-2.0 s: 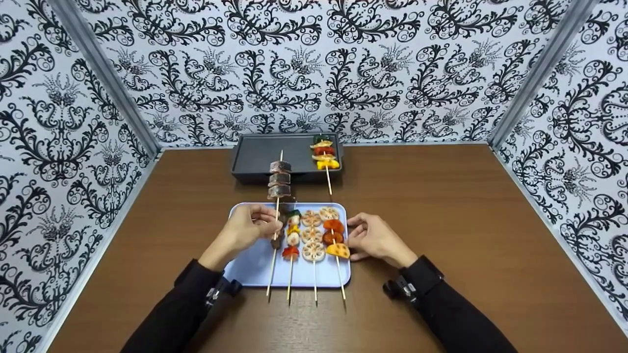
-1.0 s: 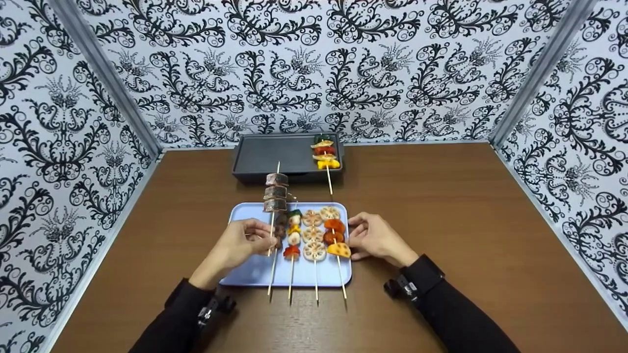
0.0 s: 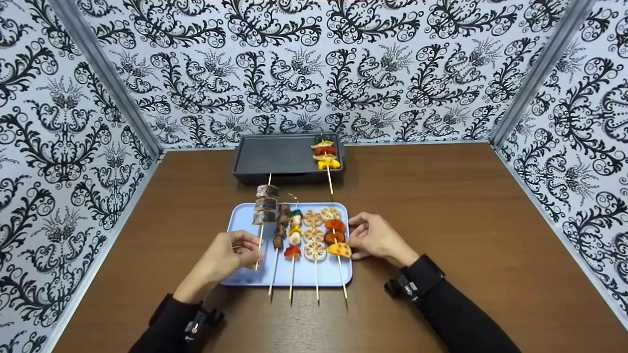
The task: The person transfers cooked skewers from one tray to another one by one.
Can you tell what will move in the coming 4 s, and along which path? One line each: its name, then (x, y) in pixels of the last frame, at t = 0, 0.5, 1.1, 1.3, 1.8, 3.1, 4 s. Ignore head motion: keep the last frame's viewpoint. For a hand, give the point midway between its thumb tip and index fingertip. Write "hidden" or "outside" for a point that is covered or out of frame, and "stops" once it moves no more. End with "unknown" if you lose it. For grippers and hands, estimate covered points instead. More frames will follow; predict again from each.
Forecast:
grey fish chunk skewer: (265, 214) (264, 220) (263, 230) (263, 233) (261, 237) (264, 239) (263, 245)
left hand: (263, 254) (261, 260) (259, 268) (259, 271) (256, 276) (258, 274) (260, 235)

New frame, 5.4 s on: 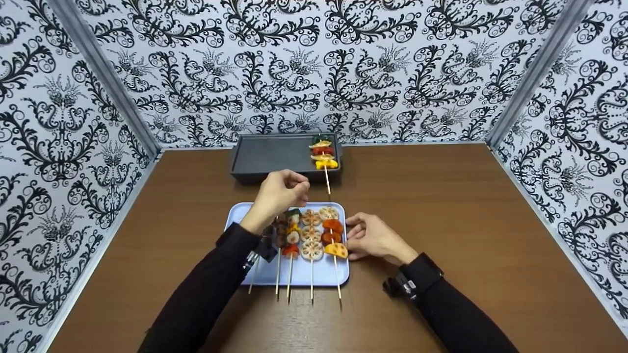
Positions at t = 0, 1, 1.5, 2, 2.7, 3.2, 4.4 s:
left hand: (309, 187) (330, 187) (332, 188) (333, 187) (332, 187) (332, 188) (325, 187)

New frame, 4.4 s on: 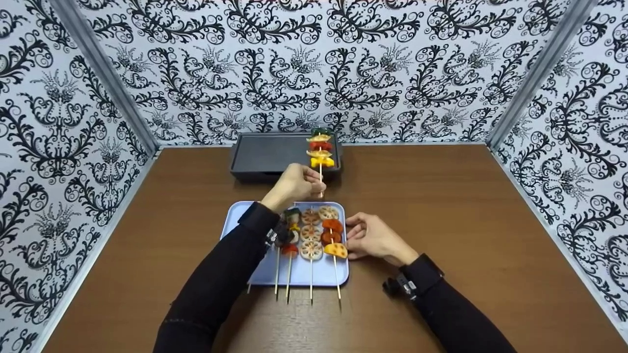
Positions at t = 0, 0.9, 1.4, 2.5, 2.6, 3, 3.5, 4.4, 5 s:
green, red and yellow pepper skewer: (320, 155) (310, 157) (303, 162) (286, 170) (283, 172) (276, 174) (269, 178) (253, 193) (245, 205)
left hand: (326, 187) (314, 191) (307, 196) (288, 206) (286, 207) (279, 211) (272, 217) (255, 234) (246, 245)

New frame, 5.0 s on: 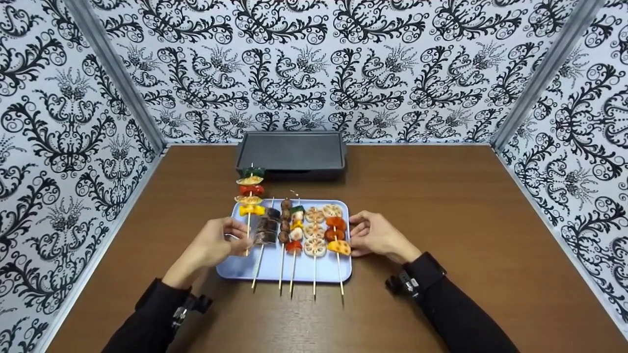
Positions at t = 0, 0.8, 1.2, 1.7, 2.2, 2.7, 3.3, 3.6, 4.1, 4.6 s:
green, red and yellow pepper skewer: (250, 201) (241, 220) (241, 226) (242, 231) stops
left hand: (251, 240) (239, 258) (237, 264) (234, 270) (231, 274) (232, 271) (233, 263) (235, 252) (239, 236) (253, 222)

